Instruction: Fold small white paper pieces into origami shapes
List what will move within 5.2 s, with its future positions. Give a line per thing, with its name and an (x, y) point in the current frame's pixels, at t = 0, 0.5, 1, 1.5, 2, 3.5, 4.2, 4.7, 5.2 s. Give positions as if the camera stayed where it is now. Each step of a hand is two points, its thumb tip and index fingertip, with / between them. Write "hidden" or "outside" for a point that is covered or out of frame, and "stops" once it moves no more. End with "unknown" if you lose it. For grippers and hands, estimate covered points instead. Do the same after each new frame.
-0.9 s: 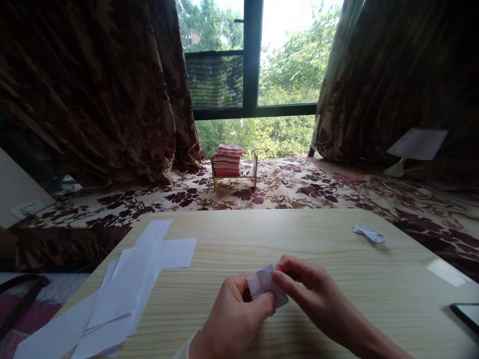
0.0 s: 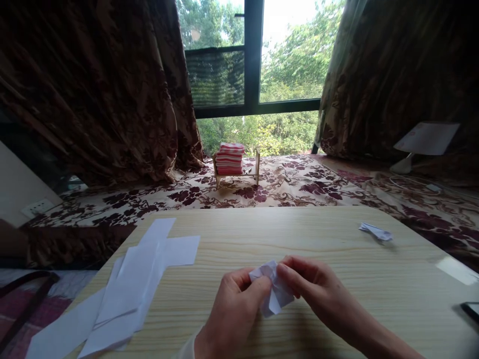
small folded white paper square: (272, 287) (269, 284) (270, 291) (277, 296) (282, 312) (275, 288) (261, 271) (261, 276) (262, 278)
left hand: (276, 276)/(280, 296) (275, 275)/(281, 292) (282, 282)/(281, 303) (285, 283)/(286, 303) (287, 299)/(282, 325) (280, 279)/(281, 295) (272, 275)/(275, 285) (270, 266)/(279, 282) (271, 272)/(280, 284)
right hand: (275, 265)/(280, 287) (274, 269)/(278, 285) (271, 276)/(278, 293) (275, 270)/(287, 292) (272, 286)/(293, 309) (277, 272)/(285, 294) (279, 269)/(278, 257) (278, 281)/(270, 278) (276, 278)/(277, 288)

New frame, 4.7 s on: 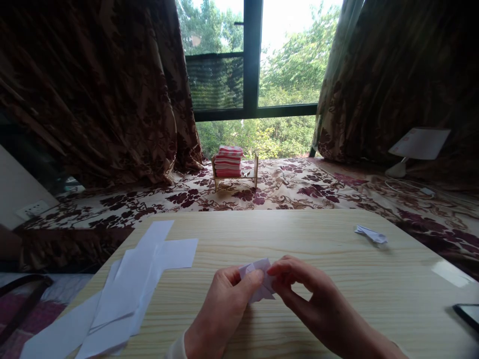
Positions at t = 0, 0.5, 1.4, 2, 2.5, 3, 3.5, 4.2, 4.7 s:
small folded white paper square: (259, 278) (260, 280) (260, 284) (264, 287) (264, 287) (263, 287) (263, 285) (266, 290) (260, 284)
left hand: (267, 268)/(277, 283) (269, 273)/(277, 285) (269, 278)/(270, 297) (272, 283)/(270, 300) (272, 287)/(273, 302) (269, 287)/(268, 305) (275, 289)/(275, 304) (276, 288)/(275, 310) (263, 270)/(266, 288)
right hand: (276, 283)/(267, 280) (274, 280)/(274, 289) (274, 282)/(271, 288) (277, 283)/(279, 293) (276, 284)/(280, 297) (277, 286)/(276, 294) (277, 285)/(275, 295) (273, 282)/(282, 304) (282, 273)/(276, 277)

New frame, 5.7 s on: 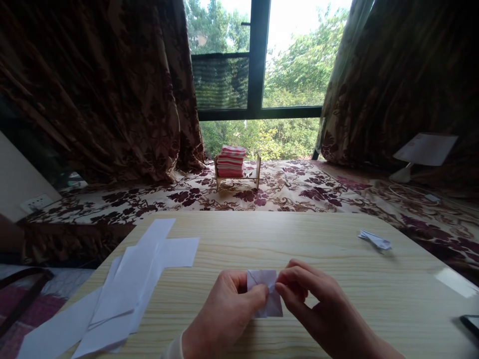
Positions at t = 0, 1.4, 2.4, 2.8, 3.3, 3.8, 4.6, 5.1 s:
small folded white paper square: (265, 292) (262, 294) (259, 288) (259, 286) (258, 283) (262, 280) (263, 285) (268, 286)
left hand: (272, 290)/(276, 306) (270, 297)/(268, 304) (269, 294)/(277, 299) (265, 287)/(271, 297) (267, 277)/(274, 293) (265, 278)/(269, 296) (274, 280)/(282, 287) (269, 274)/(274, 285)
right hand: (281, 287)/(282, 299) (278, 301)/(274, 307) (283, 294)/(270, 299) (284, 297)/(269, 296) (280, 283)/(269, 282) (273, 276)/(278, 299) (272, 277)/(277, 297) (276, 273)/(280, 293)

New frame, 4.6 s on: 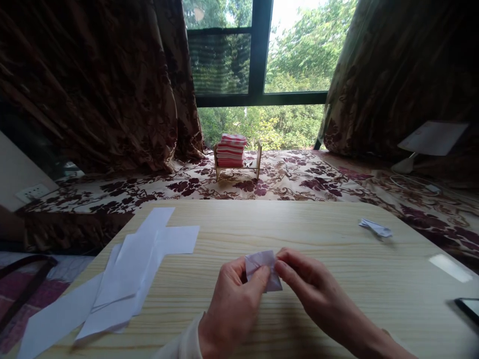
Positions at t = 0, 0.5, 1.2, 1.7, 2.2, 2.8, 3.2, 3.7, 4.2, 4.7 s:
small folded white paper square: (263, 270) (269, 272) (274, 281) (266, 266) (265, 266) (261, 266) (263, 270) (265, 272) (263, 270) (268, 277)
left hand: (275, 266)/(283, 272) (271, 260)/(275, 270) (280, 270)/(283, 282) (271, 259)/(279, 263) (273, 261)/(278, 271) (272, 259)/(277, 268) (275, 264)/(277, 275) (274, 270)/(273, 285) (277, 268)/(278, 283) (280, 274)/(284, 298)
right hand: (274, 263)/(278, 282) (277, 259)/(281, 278) (278, 266)/(284, 288) (275, 267)/(277, 284) (277, 273)/(275, 253) (277, 273)/(270, 267) (279, 270)/(273, 271) (278, 269)/(279, 278) (275, 267)/(275, 275) (275, 272)/(278, 286)

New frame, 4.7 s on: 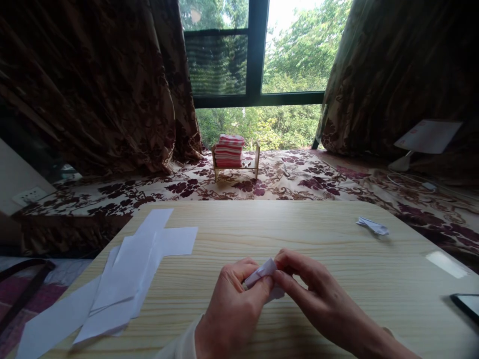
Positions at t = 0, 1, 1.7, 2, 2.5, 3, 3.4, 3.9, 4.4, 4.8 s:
small folded white paper square: (265, 276) (260, 272) (261, 272) (260, 272) (259, 270) (258, 276) (257, 276) (256, 268) (259, 269) (261, 270)
left hand: (277, 273)/(281, 297) (268, 263)/(273, 280) (267, 273)/(274, 288) (267, 276)/(273, 290) (266, 274)/(268, 289) (266, 267)/(269, 279) (267, 265)/(271, 276) (262, 263)/(261, 281) (268, 265)/(270, 278) (267, 265)/(266, 283)
right hand: (272, 271)/(275, 285) (280, 269)/(278, 278) (279, 272)/(280, 283) (279, 274)/(275, 283) (279, 278)/(271, 283) (278, 283)/(271, 287) (278, 280)/(278, 296) (277, 260)/(276, 277) (273, 264)/(276, 284) (269, 264)/(274, 283)

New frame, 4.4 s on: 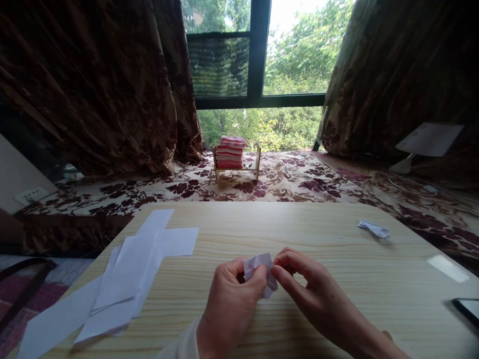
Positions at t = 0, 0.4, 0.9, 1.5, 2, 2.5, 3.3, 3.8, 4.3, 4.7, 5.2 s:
small folded white paper square: (260, 271) (262, 272) (263, 273) (269, 278) (272, 274) (264, 271) (265, 262) (262, 260) (271, 258) (310, 250) (282, 250)
left hand: (269, 267)/(271, 280) (268, 267)/(267, 285) (277, 271)/(280, 278) (282, 270)/(287, 283) (271, 264)/(278, 281) (270, 261)/(276, 272) (262, 251)/(273, 270) (261, 254)/(270, 271) (265, 248)/(273, 271) (274, 234)/(270, 258) (284, 254)/(276, 275)
right hand: (274, 266)/(278, 287) (271, 266)/(275, 285) (275, 264)/(279, 285) (277, 261)/(284, 282) (279, 257)/(284, 278) (279, 255)/(290, 286) (290, 269)/(272, 268) (279, 280)/(267, 281) (289, 283)/(271, 282) (343, 280)/(310, 275) (298, 278)/(284, 274)

